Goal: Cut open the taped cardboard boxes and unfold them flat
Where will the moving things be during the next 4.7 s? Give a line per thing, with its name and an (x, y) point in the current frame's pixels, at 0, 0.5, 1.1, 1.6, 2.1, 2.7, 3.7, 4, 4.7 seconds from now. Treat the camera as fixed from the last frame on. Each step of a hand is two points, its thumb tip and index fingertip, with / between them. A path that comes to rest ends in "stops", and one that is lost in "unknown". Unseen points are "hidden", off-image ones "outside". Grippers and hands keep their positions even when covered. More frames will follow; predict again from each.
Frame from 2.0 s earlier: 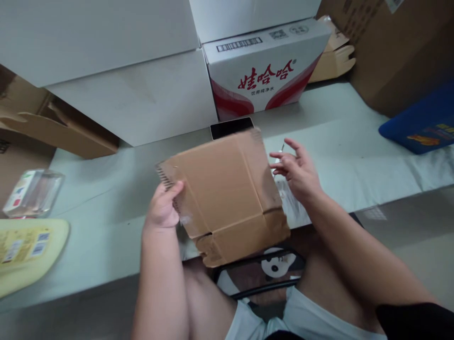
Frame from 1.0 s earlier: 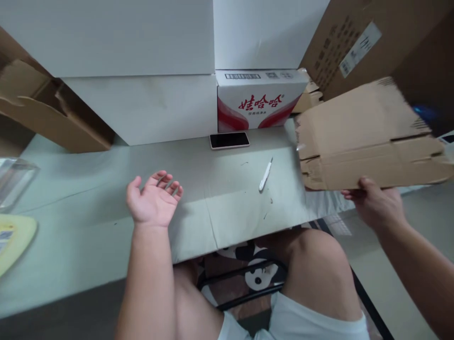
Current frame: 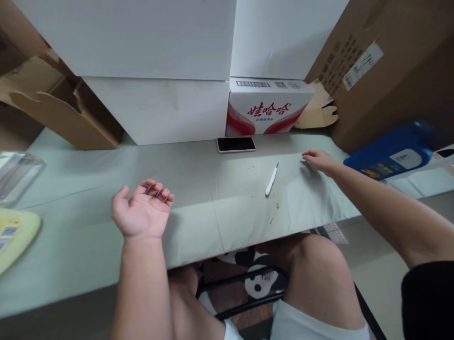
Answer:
brown cardboard box: (64, 111) (64, 111) (64, 111) (64, 111) (70, 126) (214, 197) (212, 191) (222, 165) (220, 200)
left hand: (126, 186)/(147, 186) (156, 166)/(169, 170) (113, 183)/(131, 180) (43, 216)/(59, 209) (25, 230)/(52, 221) (118, 189)/(159, 181) (155, 174)/(165, 167) (164, 168)/(185, 174) (174, 169)/(175, 161)

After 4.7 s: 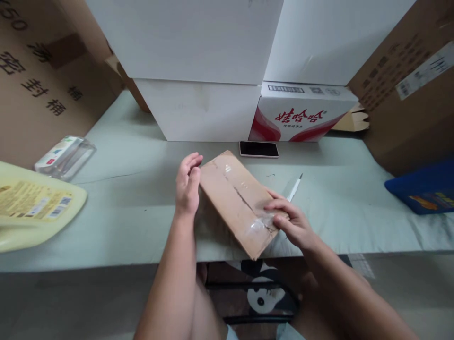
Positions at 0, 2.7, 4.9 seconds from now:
brown cardboard box: (238, 203) (243, 194) (246, 188)
white utility knife: (294, 188) (358, 187) (301, 175)
right hand: (272, 219)/(263, 212) (361, 208)/(350, 193) (266, 223)/(272, 204)

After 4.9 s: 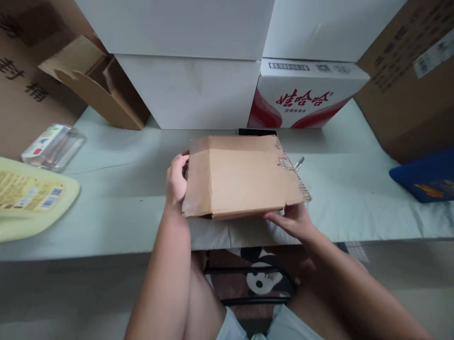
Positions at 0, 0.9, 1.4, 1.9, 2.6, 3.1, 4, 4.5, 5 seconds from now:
brown cardboard box: (243, 177) (251, 177) (236, 184) (252, 218) (233, 163) (395, 164) hidden hidden hidden
brown cardboard box: (99, 87) (99, 87) (99, 87) (99, 87) (99, 87) (99, 87) (99, 87) (99, 87) (101, 118)
right hand: (264, 213)/(270, 194) (299, 184)/(290, 186) (300, 184)/(291, 187) (296, 189)/(284, 188) (305, 187)/(289, 188) (387, 205)/(388, 210) (283, 158)/(282, 154) (142, 136)/(129, 129) (105, 134)/(100, 128)

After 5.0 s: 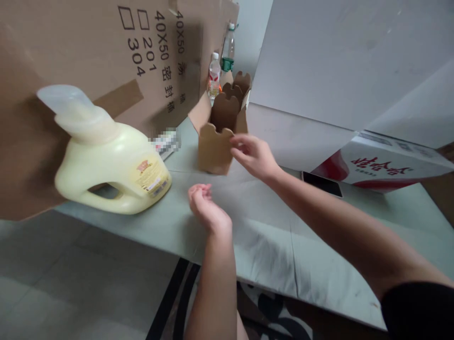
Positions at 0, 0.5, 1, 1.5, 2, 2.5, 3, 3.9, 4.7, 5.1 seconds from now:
brown cardboard box: (219, 135) (347, 248) (351, 248) (309, 202) (342, 225) (306, 241) (304, 213) (335, 238) (367, 272) (353, 261)
white utility knife: (352, 228) (352, 228) (352, 228) (352, 228) (352, 228) (352, 228) (352, 234) (423, 241) (423, 241) outside
left hand: (198, 190)/(200, 190) (317, 209)/(306, 215) (318, 201)/(332, 197) (287, 184)/(284, 179) (322, 236)/(310, 240) (305, 205)/(311, 197) (297, 199)/(302, 191) (336, 256)/(312, 227) (411, 338)/(358, 281) (386, 294)/(346, 267)
right hand: (234, 150)/(229, 145) (382, 256)/(413, 247) outside/(408, 272) (403, 270)/(358, 241) (425, 270)/(407, 258) (374, 246)/(358, 233) (356, 246)/(348, 241) (414, 261)/(402, 248) (450, 283)/(425, 270) outside

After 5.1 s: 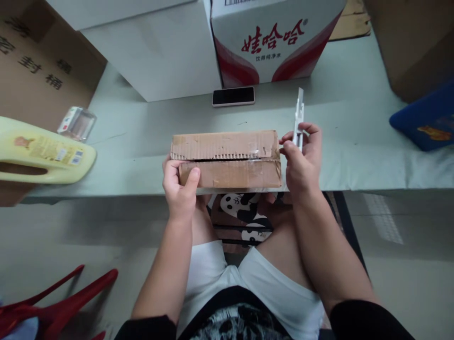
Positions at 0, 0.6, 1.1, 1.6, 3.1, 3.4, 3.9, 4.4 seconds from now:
brown cardboard box: (226, 161) (231, 151) (232, 159) (233, 158) hidden (188, 119) (174, 125) (209, 144)
white utility knife: (299, 121) (347, 153) (314, 161) (306, 164) (283, 134) (280, 130) stops
left hand: (196, 170)/(187, 165) (194, 156)/(192, 151) (192, 163)/(192, 157) (192, 163)/(193, 156) unknown
right hand: (284, 143)/(297, 126) (347, 156)/(338, 157) (309, 157)/(315, 164) (303, 159)/(310, 165) (257, 161)/(258, 150) (238, 174)/(232, 151) (247, 162)/(245, 154) (238, 169)/(239, 142)

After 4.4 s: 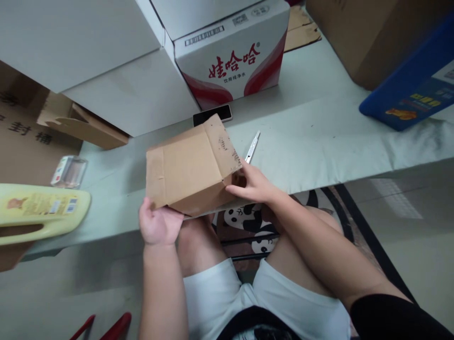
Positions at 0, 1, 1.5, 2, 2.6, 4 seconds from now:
brown cardboard box: (193, 170) (198, 180) (186, 203) (191, 198) (197, 196) (410, 33)
left hand: (148, 194)/(168, 183) (158, 205)/(159, 203) (147, 203)/(161, 197) (143, 203)/(162, 200) (150, 195)/(166, 195) (186, 184)/(195, 187)
right hand: (225, 188)/(222, 161) (239, 163)/(239, 167) (236, 174)/(238, 178) (233, 173)/(234, 178) (237, 181)/(231, 152) (389, 109)/(380, 129)

